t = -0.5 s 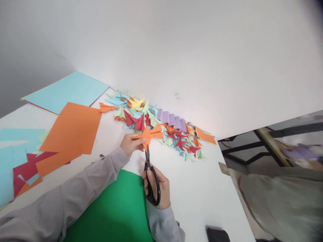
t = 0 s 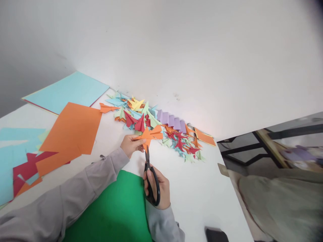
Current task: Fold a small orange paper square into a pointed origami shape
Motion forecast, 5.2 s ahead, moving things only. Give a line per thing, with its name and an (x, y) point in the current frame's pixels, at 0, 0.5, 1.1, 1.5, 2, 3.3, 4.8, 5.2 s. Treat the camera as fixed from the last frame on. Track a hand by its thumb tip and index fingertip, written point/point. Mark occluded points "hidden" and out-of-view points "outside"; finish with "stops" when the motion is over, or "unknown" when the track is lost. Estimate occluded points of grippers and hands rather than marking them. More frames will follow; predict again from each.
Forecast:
right hand: (147, 170)/(143, 164) (147, 170)/(143, 163) (146, 170)/(143, 163) (146, 171)/(144, 164) (143, 174)/(143, 163) (142, 175)/(144, 164) stops

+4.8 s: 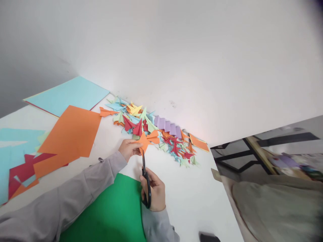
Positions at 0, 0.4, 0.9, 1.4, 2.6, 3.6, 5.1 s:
black scissors: (145, 177) (145, 176) (151, 187) (184, 190) stops
left hand: (145, 145)/(144, 145) (145, 145)/(144, 146) (143, 142)/(143, 142) (145, 144)/(143, 146) (148, 152)/(142, 156) (147, 144)/(142, 148) (142, 142)/(140, 142)
right hand: (139, 177)/(141, 168) (137, 177)/(140, 168) (146, 184)/(149, 175) (181, 191)/(188, 187) (149, 147)/(147, 152) (149, 143)/(144, 151) (141, 145)/(140, 152)

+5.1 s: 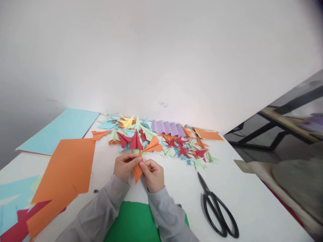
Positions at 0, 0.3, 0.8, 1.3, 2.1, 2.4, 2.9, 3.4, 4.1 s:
folded orange origami paper: (142, 155) (141, 155) (140, 155) (141, 156) (146, 152) (150, 151) (145, 151) (145, 155) (149, 154)
left hand: (141, 158)/(139, 158) (139, 155)/(138, 158) (138, 155)/(137, 155) (140, 155)/(138, 154) (142, 158)/(139, 152) (144, 166)/(147, 163) (140, 157)/(139, 157) (143, 157)/(141, 161) (145, 161)/(144, 154)
right hand: (141, 162)/(142, 170) (140, 162)/(141, 168) (140, 162)/(140, 170) (142, 161)/(143, 171) (147, 157)/(146, 162) (151, 155)/(150, 159) (155, 160)/(146, 155) (143, 160)/(146, 165) (149, 156)/(147, 158)

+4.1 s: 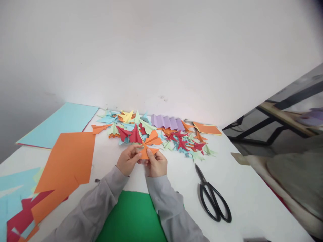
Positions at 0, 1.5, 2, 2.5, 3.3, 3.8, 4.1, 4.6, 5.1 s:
left hand: (144, 153)/(143, 147) (144, 154)/(142, 154) (143, 153)/(139, 154) (142, 150)/(135, 153) (141, 151)/(132, 152) (142, 151)/(133, 152) (141, 151)/(133, 153) (142, 151)/(133, 152) (139, 147)/(132, 150)
right hand: (148, 148)/(146, 151) (146, 150)/(147, 154) (144, 153)/(145, 149) (142, 154)/(144, 149) stops

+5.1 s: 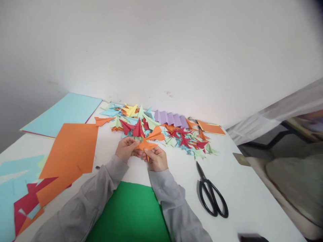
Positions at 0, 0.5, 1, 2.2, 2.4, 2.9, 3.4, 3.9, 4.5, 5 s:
left hand: (143, 141)/(135, 143) (146, 146)/(138, 145) (146, 147)/(139, 145) (144, 150)/(140, 144) (143, 150)/(140, 144) (143, 149)/(140, 143) (143, 150)/(140, 143) (143, 149)/(140, 143) (142, 147)/(140, 142) (145, 151)/(143, 145)

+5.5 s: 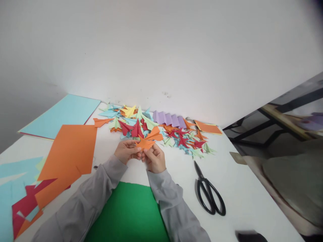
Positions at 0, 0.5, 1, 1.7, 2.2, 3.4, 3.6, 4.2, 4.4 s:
left hand: (143, 148)/(141, 142) (140, 146)/(141, 141) (142, 144)/(140, 141) (146, 150)/(141, 149) (146, 151)/(144, 147) (148, 153)/(147, 153) (148, 152)/(146, 154) (148, 153)/(147, 150) (147, 150)/(146, 151)

